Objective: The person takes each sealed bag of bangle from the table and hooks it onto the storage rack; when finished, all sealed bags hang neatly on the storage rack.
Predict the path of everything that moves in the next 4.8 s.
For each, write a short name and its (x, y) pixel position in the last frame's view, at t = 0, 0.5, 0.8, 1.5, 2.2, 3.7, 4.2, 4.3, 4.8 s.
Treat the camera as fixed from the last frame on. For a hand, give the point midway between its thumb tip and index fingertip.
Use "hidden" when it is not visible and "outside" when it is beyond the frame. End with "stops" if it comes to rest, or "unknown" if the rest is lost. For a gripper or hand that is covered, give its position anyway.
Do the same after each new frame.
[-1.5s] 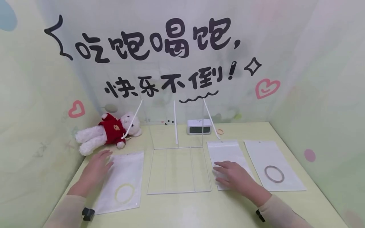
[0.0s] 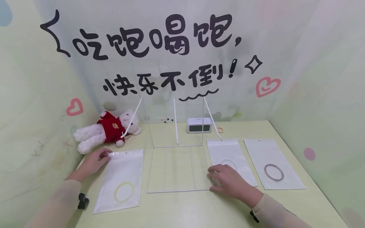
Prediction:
sealed bag with yellow bangle: (120, 181) (120, 180) (119, 180) (123, 175) (128, 165) (129, 150) (135, 139) (137, 137) (138, 133)
left hand: (110, 157) (105, 155) (102, 154) (101, 148) (98, 144) (100, 128) (109, 119) (111, 118) (107, 123)

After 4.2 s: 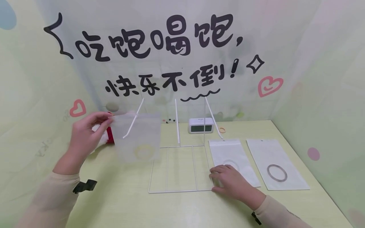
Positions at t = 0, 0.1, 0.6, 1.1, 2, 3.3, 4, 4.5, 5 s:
left hand: (111, 120) (113, 118) (109, 123) (132, 166) (151, 186) stops
right hand: (213, 184) (213, 184) (213, 184) (213, 184) (213, 184) (238, 144) stops

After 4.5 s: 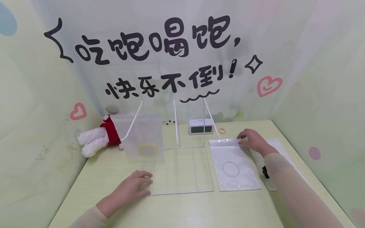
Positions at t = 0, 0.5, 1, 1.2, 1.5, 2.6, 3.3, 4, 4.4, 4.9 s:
sealed bag with pale white bangle: (233, 164) (232, 164) (231, 163) (231, 164) (229, 163) (216, 158) (199, 158) (194, 156) (191, 148) (187, 140)
right hand: (240, 141) (239, 141) (239, 142) (239, 142) (239, 141) (229, 139) (208, 138) (198, 133) (198, 125) (196, 118)

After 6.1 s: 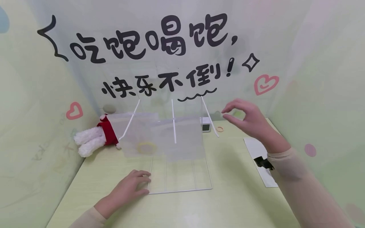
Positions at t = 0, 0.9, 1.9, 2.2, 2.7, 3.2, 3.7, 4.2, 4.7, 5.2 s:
sealed bag with brown bangle: (261, 158) (261, 158) (261, 158) (273, 162) (272, 164) (270, 164) (269, 162) hidden (266, 160) (251, 160)
right hand: (225, 116) (267, 134) (274, 139) (273, 140) (273, 141) (275, 139) (272, 137) (268, 137) (265, 137) (257, 138)

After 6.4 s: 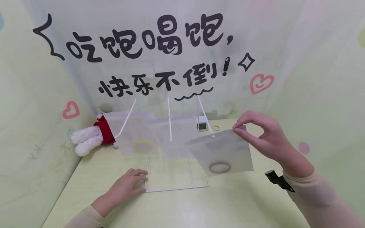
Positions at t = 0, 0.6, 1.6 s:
sealed bag with brown bangle: (221, 152) (219, 145) (207, 132)
right hand: (237, 130) (231, 123) (224, 113)

